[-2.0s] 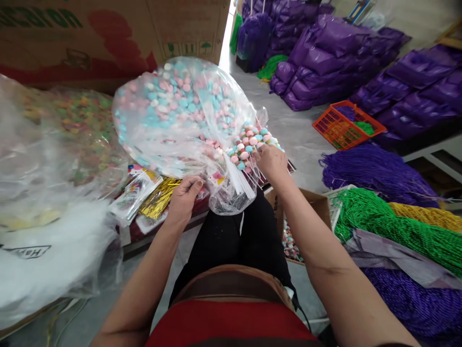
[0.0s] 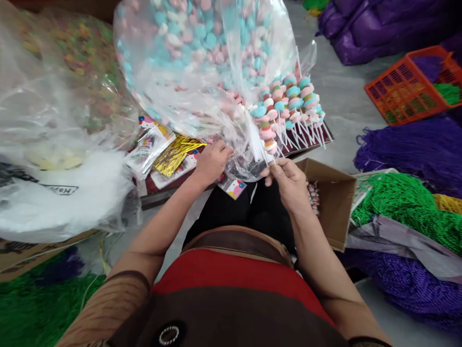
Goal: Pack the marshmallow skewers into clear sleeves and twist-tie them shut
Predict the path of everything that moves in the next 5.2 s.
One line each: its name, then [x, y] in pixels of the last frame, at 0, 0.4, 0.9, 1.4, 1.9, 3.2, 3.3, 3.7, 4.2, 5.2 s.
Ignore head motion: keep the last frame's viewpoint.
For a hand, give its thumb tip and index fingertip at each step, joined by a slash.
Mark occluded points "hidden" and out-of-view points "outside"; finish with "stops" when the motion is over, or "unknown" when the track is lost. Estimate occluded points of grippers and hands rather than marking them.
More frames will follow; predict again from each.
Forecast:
pastel marshmallow skewer: [266, 131] [228, 156] [239, 117] [234, 102] [237, 111] [247, 91] [269, 102] [279, 132] [262, 114] [267, 161]
clear printed sleeve: [228, 180] [229, 183] [236, 173] [241, 168] [239, 165] [228, 154] [217, 152] [222, 157] [235, 159] [221, 158]
left hand: [230, 154]/[231, 157] [230, 153]/[228, 160] [232, 171]/[233, 167] [242, 169]/[234, 167] [236, 159]/[224, 171] [215, 149]/[215, 165] [204, 144]/[209, 161] [209, 150]/[213, 163] [226, 157]/[224, 164] [202, 149]/[212, 160]
right hand: [269, 164]/[265, 167] [239, 181]/[236, 182] [250, 154]/[248, 157] [249, 150]/[246, 151] [253, 145]/[247, 148] [261, 138]/[254, 136] [278, 145]/[270, 143] [295, 167]/[289, 165] [249, 152]/[246, 152] [297, 176]/[289, 175]

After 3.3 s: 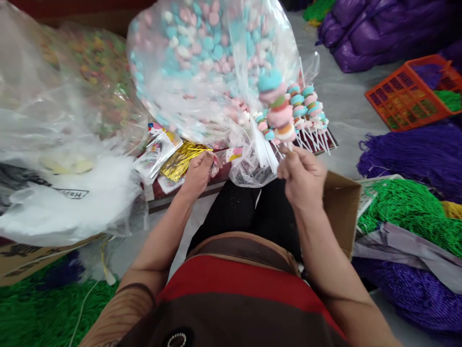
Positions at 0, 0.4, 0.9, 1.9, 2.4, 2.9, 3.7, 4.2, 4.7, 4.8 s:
pastel marshmallow skewer: [278, 110] [287, 138] [271, 121] [275, 166] [283, 173] [265, 178] [259, 143] [248, 145] [254, 142] [250, 134]
clear printed sleeve: [224, 157] [230, 163] [243, 164] [229, 163] [241, 170] [248, 178] [245, 123] [238, 124] [251, 137] [248, 130]
left hand: [212, 150]/[215, 165] [217, 156]/[220, 167] [234, 162]/[231, 169] [210, 155]/[219, 165] [226, 161]/[226, 169] [240, 165]/[228, 175] [272, 130]/[257, 138] [254, 141]/[256, 129] [295, 135]/[269, 150] [287, 132]/[267, 146]
right hand: [286, 151]/[277, 149] [303, 173]/[297, 170] [258, 158]/[254, 157] [306, 182]/[297, 180] [320, 182]/[310, 177] [302, 185]/[296, 184] [281, 174]/[273, 169] [268, 180]/[259, 177] [266, 175]/[257, 187] [263, 177]/[254, 183]

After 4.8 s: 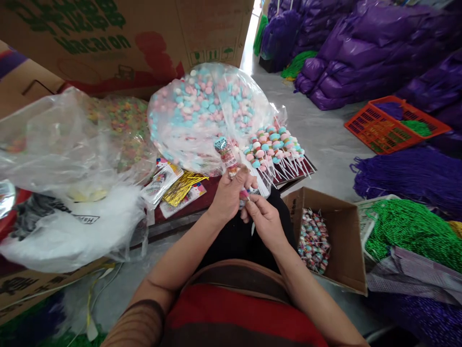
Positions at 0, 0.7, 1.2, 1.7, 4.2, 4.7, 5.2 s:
pastel marshmallow skewer: [233, 166] [243, 171] [229, 168] [228, 187] [202, 168] [217, 175] [212, 160]
clear printed sleeve: [232, 163] [240, 164] [227, 164] [229, 186] [202, 166] [217, 172] [212, 158]
gold twist tie: hidden hidden hidden hidden [202, 183] [212, 195] [213, 178]
left hand: [253, 165]/[247, 174] [236, 175]/[241, 173] [244, 174]/[245, 181] [229, 211]/[230, 227] [198, 175]/[201, 193] [214, 186]/[210, 207] unknown
right hand: [247, 199]/[242, 204] [251, 196]/[244, 202] [239, 200]/[236, 209] [218, 189]/[219, 183] [199, 183]/[205, 189] [207, 194]/[210, 195] [212, 180]/[212, 184]

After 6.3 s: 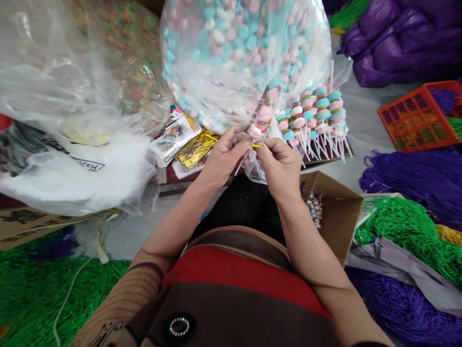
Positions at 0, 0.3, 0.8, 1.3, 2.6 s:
pastel marshmallow skewer: [263, 116] [260, 114] [259, 120] [258, 132] [266, 122]
clear printed sleeve: [263, 114] [260, 112] [259, 118] [259, 130] [267, 119]
left hand: [252, 136]/[252, 128] [248, 133]/[247, 130] [251, 136]/[248, 135] [256, 141]/[250, 138] [262, 151]/[257, 151]
right hand: [258, 142]/[253, 147] [254, 146]/[247, 145] [250, 148]/[253, 142] [253, 147]/[250, 151] [256, 144]/[258, 153]

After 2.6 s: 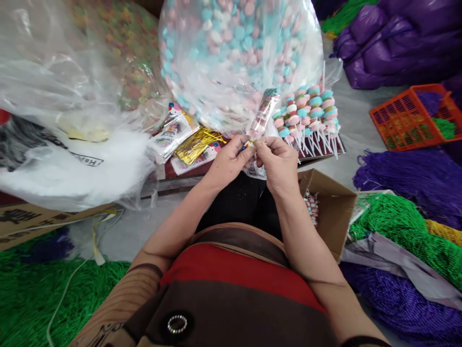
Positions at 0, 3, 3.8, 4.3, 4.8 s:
pastel marshmallow skewer: [262, 118] [227, 130] [237, 155] [330, 193] hidden
clear printed sleeve: [263, 115] [227, 128] [236, 154] [329, 192] hidden
gold twist tie: [250, 144] [231, 144] [257, 170] [345, 203] hidden
left hand: [259, 146]/[254, 146] [228, 107]/[224, 149] [265, 175]/[258, 170] [239, 152]/[246, 147] [191, 131]/[194, 136]
right hand: [253, 138]/[255, 147] [236, 145]/[235, 152] [259, 171]/[259, 170] [346, 208]/[348, 206] [342, 202]/[340, 200]

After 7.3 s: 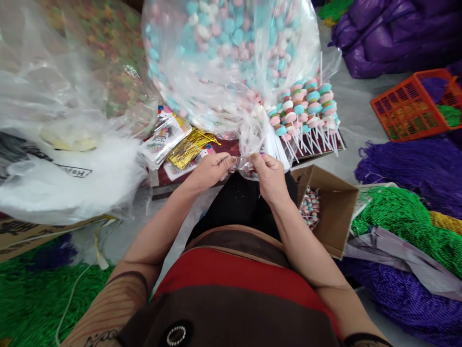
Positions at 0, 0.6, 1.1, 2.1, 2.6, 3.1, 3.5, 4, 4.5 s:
clear printed sleeve: [243, 165] [245, 155] [231, 140] [237, 151] [246, 166] [252, 175] [258, 158] [242, 145] [223, 132]
pastel marshmallow skewer: hidden hidden [298, 109] [278, 157] [279, 168] [263, 177] [266, 165] [246, 152] [229, 140]
left hand: [242, 156]/[229, 173] [236, 143]/[228, 161] [215, 130]/[219, 154] [221, 142]/[218, 162] [230, 155]/[222, 173] [248, 167]/[227, 178] [229, 174]/[249, 162] [257, 146]/[243, 151] [255, 156]/[238, 175]
right hand: [248, 154]/[247, 164] [262, 133]/[263, 161] [296, 122]/[295, 126] [307, 172]/[299, 172] [322, 172]/[315, 174] [297, 184]/[294, 187] [289, 182]/[286, 182] [267, 173]/[260, 174] [249, 169]/[245, 181]

